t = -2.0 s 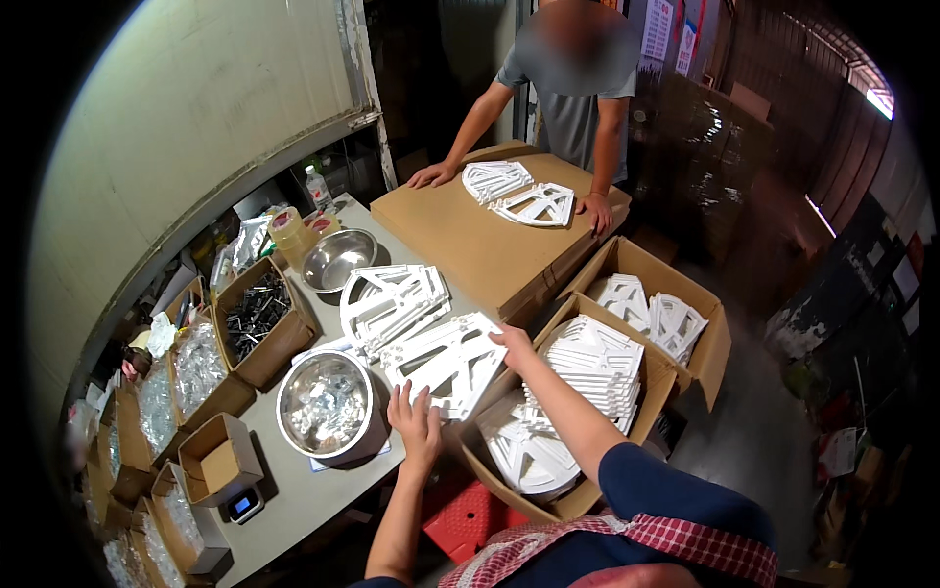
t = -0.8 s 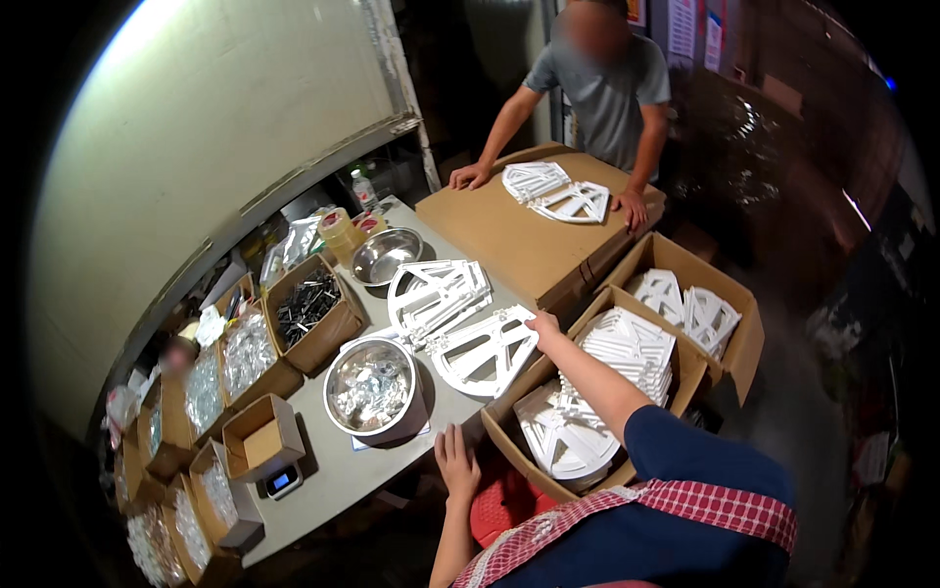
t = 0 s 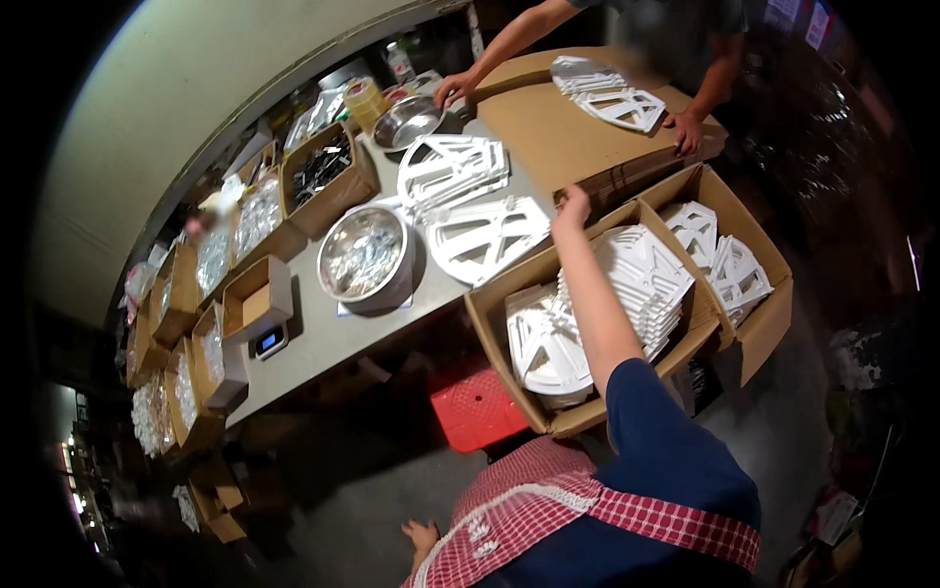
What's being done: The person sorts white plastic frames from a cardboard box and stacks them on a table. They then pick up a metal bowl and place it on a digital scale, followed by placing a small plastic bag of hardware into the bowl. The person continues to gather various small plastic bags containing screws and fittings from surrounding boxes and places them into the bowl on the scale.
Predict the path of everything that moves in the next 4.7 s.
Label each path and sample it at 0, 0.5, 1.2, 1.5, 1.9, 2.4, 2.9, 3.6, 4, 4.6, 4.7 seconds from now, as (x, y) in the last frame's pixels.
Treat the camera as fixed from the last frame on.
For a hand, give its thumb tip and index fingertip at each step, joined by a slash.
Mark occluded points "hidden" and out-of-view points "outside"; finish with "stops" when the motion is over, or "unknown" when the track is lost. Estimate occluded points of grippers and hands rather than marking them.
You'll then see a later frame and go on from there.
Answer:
large steel bowl: (364, 256) (364, 256) (351, 255) (366, 214) (543, 69) (596, 48) (610, 42) (388, 161) (340, 251) (342, 254) (346, 256)
pile of small hardware bags: (363, 260) (363, 260) (362, 257) (381, 212) (550, 69) (590, 58) (572, 80) stops
left hand: (432, 517)/(409, 515) (321, 374)/(317, 359) (301, 363)/(294, 346) (297, 365)/(289, 350) (298, 378)/(295, 363) (291, 389)/(286, 377) (284, 397)/(279, 394) (263, 418)/(255, 428) (279, 402)/(261, 403) (346, 325)/(351, 316) (344, 325)/(349, 316)
right hand: (568, 182)/(569, 182) (438, 238)/(445, 225) (420, 261)/(426, 260) (457, 223)/(461, 223) (600, 88)/(618, 83) (630, 59)/(633, 31) (648, 63)/(656, 34) (452, 178)/(452, 181) (395, 252)/(402, 249) (396, 257)/(420, 241) (399, 262)/(420, 244)

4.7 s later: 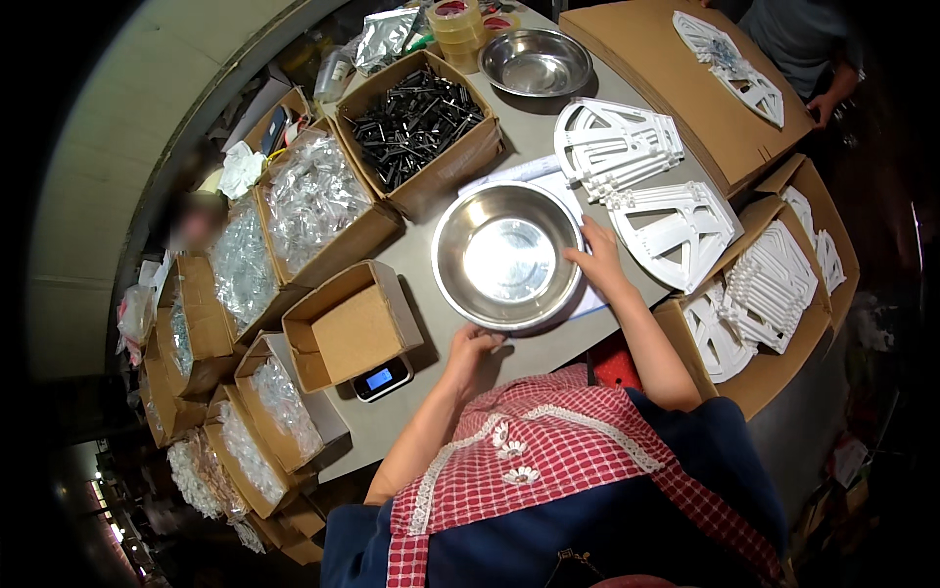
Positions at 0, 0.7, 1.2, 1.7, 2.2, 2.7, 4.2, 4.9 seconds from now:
large steel bowl: (508, 256) (544, 237) (602, 187) (585, 188) (532, 205) (514, 225) stops
blue clipboard with papers: (532, 176) (532, 176) (531, 276) (519, 279) (328, 324) (256, 368) (152, 302) (154, 289)
left hand: (502, 344)/(503, 329) (477, 288)/(480, 297) (463, 255)/(432, 243) (503, 306)/(500, 290) (293, 341)/(289, 321) (236, 397)/(239, 364) (211, 453)/(209, 450) (213, 432)/(209, 426)
right hand: (563, 254)/(578, 227) (605, 228)/(601, 234) (651, 220)/(645, 222) (629, 225)/(626, 229) (581, 221)/(588, 231) (291, 334)/(299, 312) (159, 289)/(167, 279) (245, 330)/(237, 318)

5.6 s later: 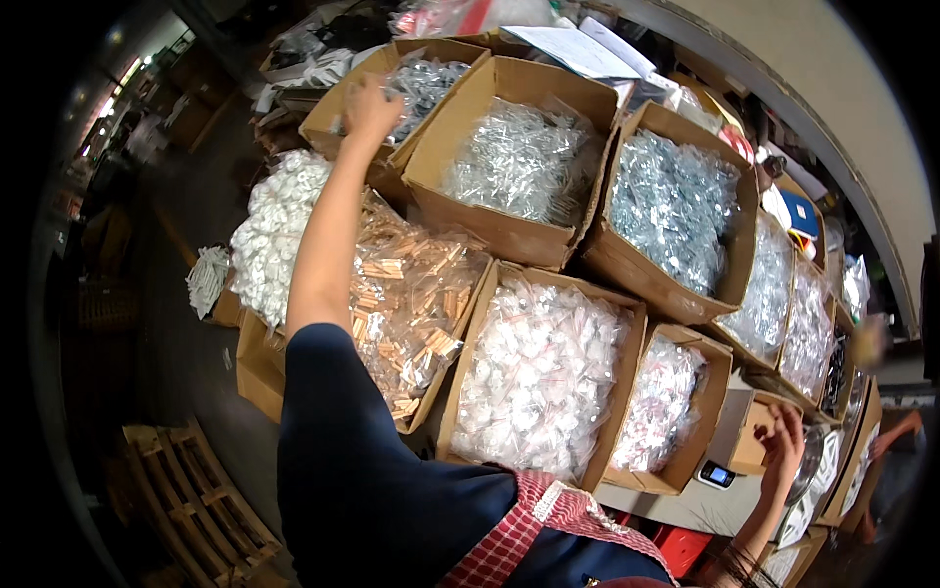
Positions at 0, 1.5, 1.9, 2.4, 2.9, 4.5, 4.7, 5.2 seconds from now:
small clear bag of screws: (391, 106) (649, 122) (768, 290) (749, 388) (730, 441) stops
clear bag of bluish metal fittings: hidden (646, 130) (775, 275) (777, 453) (746, 425) stops
small black pin: hidden hidden hidden hidden hidden hidden (817, 361) (778, 371)
left hand: (387, 99)/(377, 84) (683, 128)/(679, 134) (804, 299)/(795, 304) (792, 457)/(807, 463) (773, 369)/(775, 353) (767, 423)/(762, 416) (824, 389)/(822, 383) (804, 401)/(806, 392)
right hand: (780, 420)/(783, 404) outside/(695, 581) (731, 536)/(732, 525) (795, 499)/(804, 464) (787, 475)/(789, 467) (728, 487)/(732, 479) (727, 488)/(730, 481) (726, 483)/(723, 479)

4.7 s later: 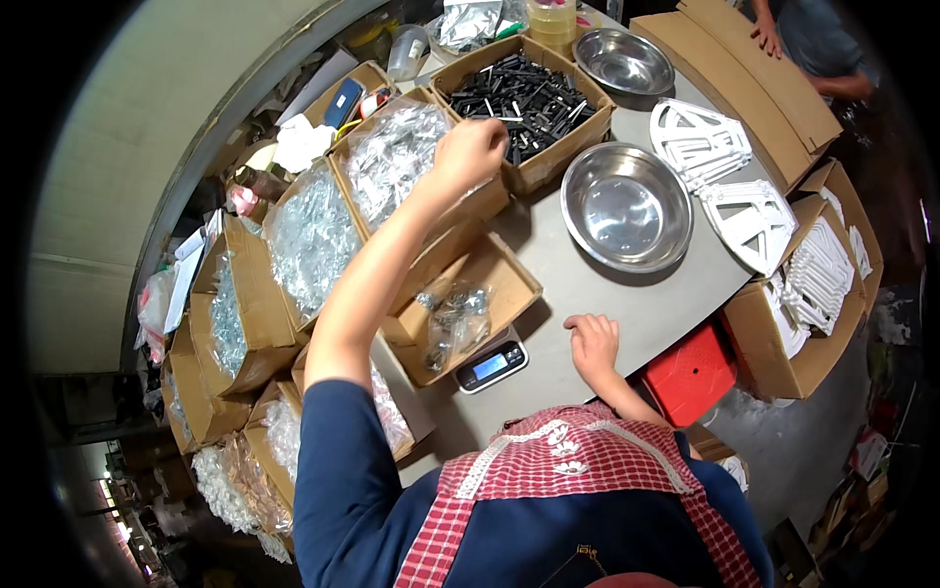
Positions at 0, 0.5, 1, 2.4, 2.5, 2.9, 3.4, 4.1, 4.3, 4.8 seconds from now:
small black pin: (504, 122) (437, 222) (406, 327) stops
small zip bag of metal parts: hidden hidden (339, 347) (364, 448) (368, 444) (347, 456) hidden hidden hidden hidden
small bag of wooden dowels: hidden hidden hidden hidden hidden (246, 487) (241, 488) (284, 524) (286, 523) (268, 539)
left hand: (502, 144)/(496, 143) (439, 225)/(431, 217) (332, 358)/(325, 349) (284, 482)/(279, 476) (270, 482)/(256, 479) (251, 499)/(252, 490) (237, 500)/(235, 492) (284, 522)/(282, 522) (283, 521)/(282, 521) (268, 537)/(271, 536)
right hand: (576, 335)/(569, 327) (566, 335)/(557, 335) (562, 330)/(553, 333) (322, 458)/(323, 458) (330, 456)/(330, 454) (307, 464)/(307, 458) (274, 500)/(278, 487) (302, 519)/(297, 516) (298, 517)/(295, 512) (281, 539)/(262, 529)

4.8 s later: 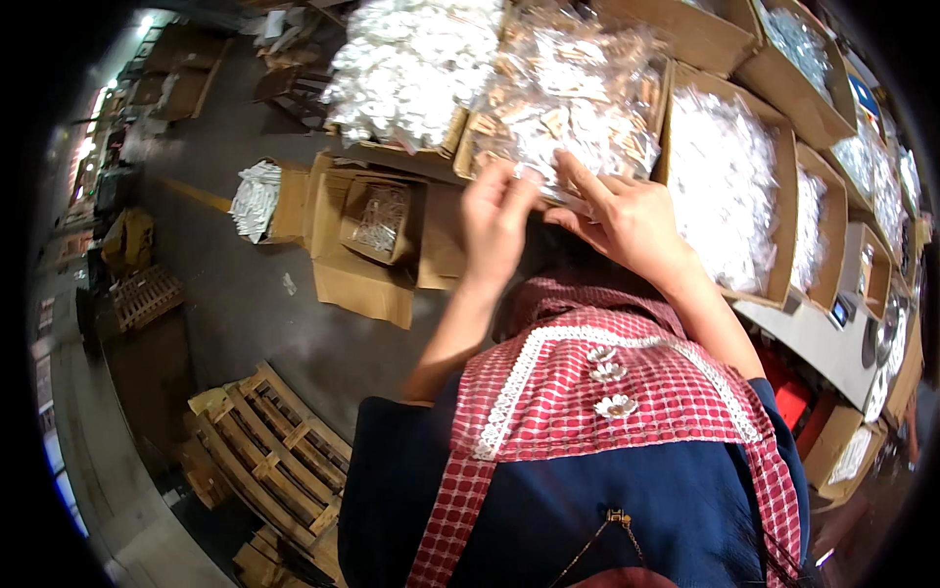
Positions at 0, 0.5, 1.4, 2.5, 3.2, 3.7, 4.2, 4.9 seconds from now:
small open cardboard tray: (867, 272) (867, 272) (867, 272) (867, 272) (867, 272) (867, 272) (867, 272) (832, 209)
small zip bag of metal parts: hidden hidden (736, 328) hidden (828, 213) stops
small bag of wooden dowels: (543, 179) (641, 152) (764, 345) (839, 219) hidden hidden hidden hidden
small bag of white plastic fittings: hidden (411, 105) (742, 311) (821, 207) (809, 191) stops
left hand: (529, 174)/(532, 179) (431, 114)/(401, 96) (767, 325)/(769, 316) (784, 290)/(791, 285) (765, 283)/(772, 280) (733, 243)/(737, 230) stops
right hand: (572, 206)/(568, 156) (643, 163)/(632, 148) (752, 342)/(753, 329) (850, 235)/(857, 214) (855, 282)/(850, 277) (848, 254)/(837, 248) (846, 235)/(830, 231) (842, 227)/(823, 224)

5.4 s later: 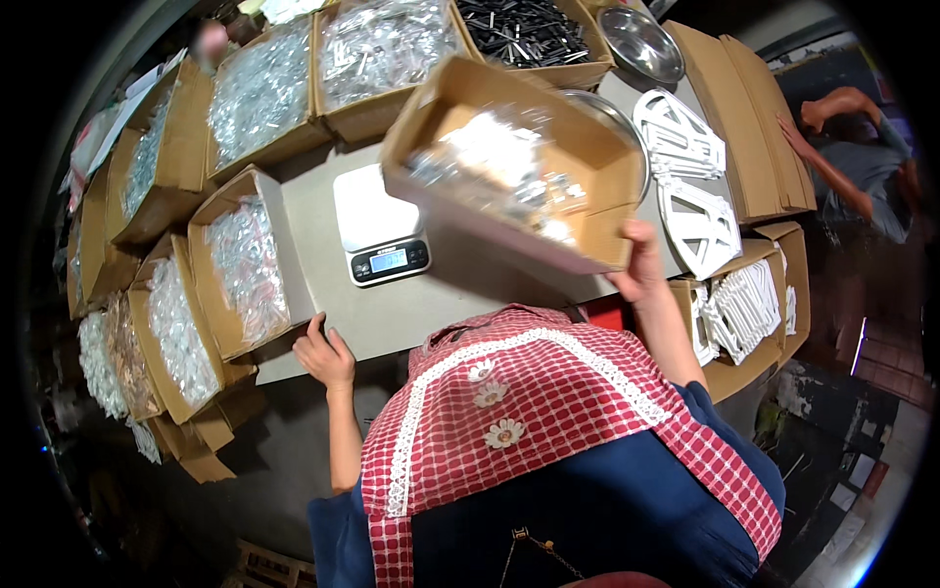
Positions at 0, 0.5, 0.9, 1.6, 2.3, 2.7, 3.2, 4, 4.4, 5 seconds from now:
small open cardboard tray: (511, 166) (631, 156) (732, 138) (374, 191) stops
small bag of white plastic fittings: (492, 147) (552, 151) (591, 156) (591, 156) (591, 156) (591, 156) (591, 156) hidden hidden hidden
left hand: (332, 329)/(320, 315) (329, 328)/(318, 314) (330, 327)/(318, 313) (334, 327)/(322, 312) (321, 372)/(331, 342) (324, 362)/(334, 333) (330, 356)/(336, 334) (91, 382)/(94, 371) (73, 264)/(68, 252) (73, 232)/(78, 229)
right hand: (619, 225)/(598, 213) (658, 220)/(691, 177) (714, 215)/(745, 202) (463, 192)/(453, 184) (514, 276)/(511, 253) (536, 262)/(537, 244) (500, 291)/(525, 273) (421, 324)/(442, 317) (412, 325)/(437, 319) (397, 340)/(413, 334)

